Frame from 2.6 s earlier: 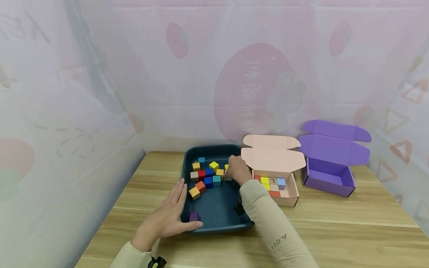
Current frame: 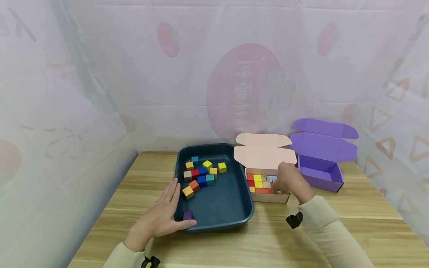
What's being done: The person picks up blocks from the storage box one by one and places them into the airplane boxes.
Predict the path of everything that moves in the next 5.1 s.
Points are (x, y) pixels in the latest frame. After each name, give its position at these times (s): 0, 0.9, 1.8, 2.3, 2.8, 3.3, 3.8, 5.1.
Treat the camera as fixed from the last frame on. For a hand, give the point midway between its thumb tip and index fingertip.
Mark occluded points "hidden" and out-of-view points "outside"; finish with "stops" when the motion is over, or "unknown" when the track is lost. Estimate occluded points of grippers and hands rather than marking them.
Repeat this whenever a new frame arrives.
dark purple block: (188, 215) (188, 215) (188, 215) (188, 215) (188, 215) (188, 215) (188, 216) (261, 188)
right hand: (272, 186) (269, 184) (259, 180) (226, 179) (196, 200) (184, 215) (183, 217) (257, 188)

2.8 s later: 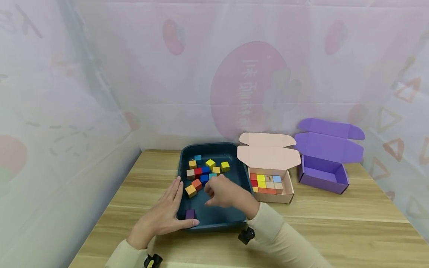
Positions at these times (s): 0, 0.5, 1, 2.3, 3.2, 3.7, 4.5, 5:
dark purple block: (190, 214) (190, 214) (190, 214) (265, 188) (280, 187) (280, 189) stops
right hand: (199, 199) (186, 213) (185, 216) (260, 188) (278, 188) (280, 189) (279, 187) (277, 186)

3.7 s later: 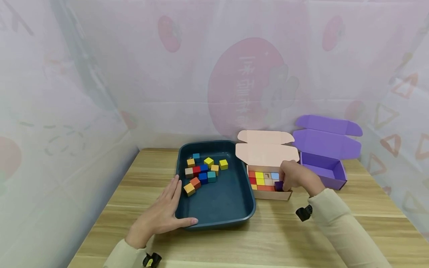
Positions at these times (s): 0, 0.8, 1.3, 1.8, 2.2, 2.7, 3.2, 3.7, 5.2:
plain wooden block: (277, 183) (277, 183) (277, 183) (277, 183) (277, 183) (277, 183) (275, 175) (272, 167) (270, 158)
dark purple block: (279, 186) (277, 189) (278, 189) (278, 189) (278, 189) (278, 189) (276, 180) (274, 172) (271, 162)
pink cardboard box: (267, 167) (267, 167) (267, 167) (267, 167) (267, 167) (268, 167) (266, 159) (264, 152) (265, 145)
right hand: (279, 186) (278, 185) (275, 183) (280, 183) (281, 195) (269, 182) (269, 186) (266, 176) (269, 167)

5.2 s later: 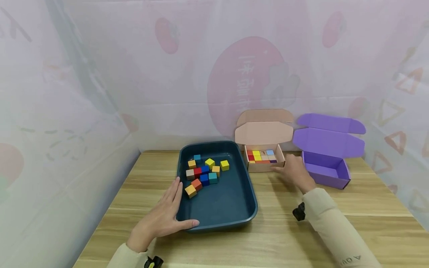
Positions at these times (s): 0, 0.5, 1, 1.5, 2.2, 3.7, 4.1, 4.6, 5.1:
purple cardboard box: (327, 153) (327, 153) (327, 153) (327, 154) (328, 165) (285, 173) (280, 174) stops
right hand: (271, 167) (316, 159) (342, 171) (341, 174) (344, 185) (303, 193) (296, 196) (294, 182) (292, 178)

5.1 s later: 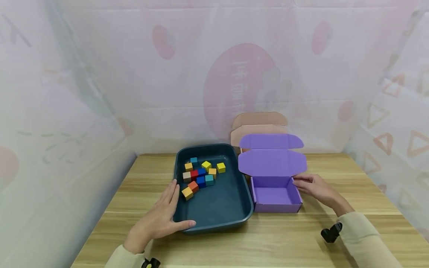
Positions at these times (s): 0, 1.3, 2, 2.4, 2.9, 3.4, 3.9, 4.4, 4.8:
purple cardboard box: (273, 175) (288, 183) (287, 181) stops
right hand: (286, 179) (288, 201) (279, 198) (280, 197) (276, 192) (279, 203) (275, 225) (244, 204) (226, 169)

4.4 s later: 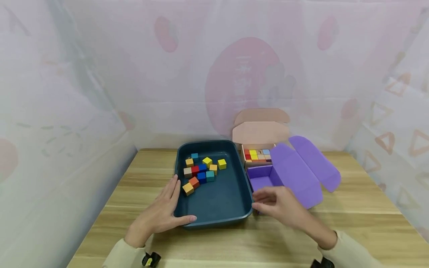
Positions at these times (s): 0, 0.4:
right hand: (245, 201) (227, 166)

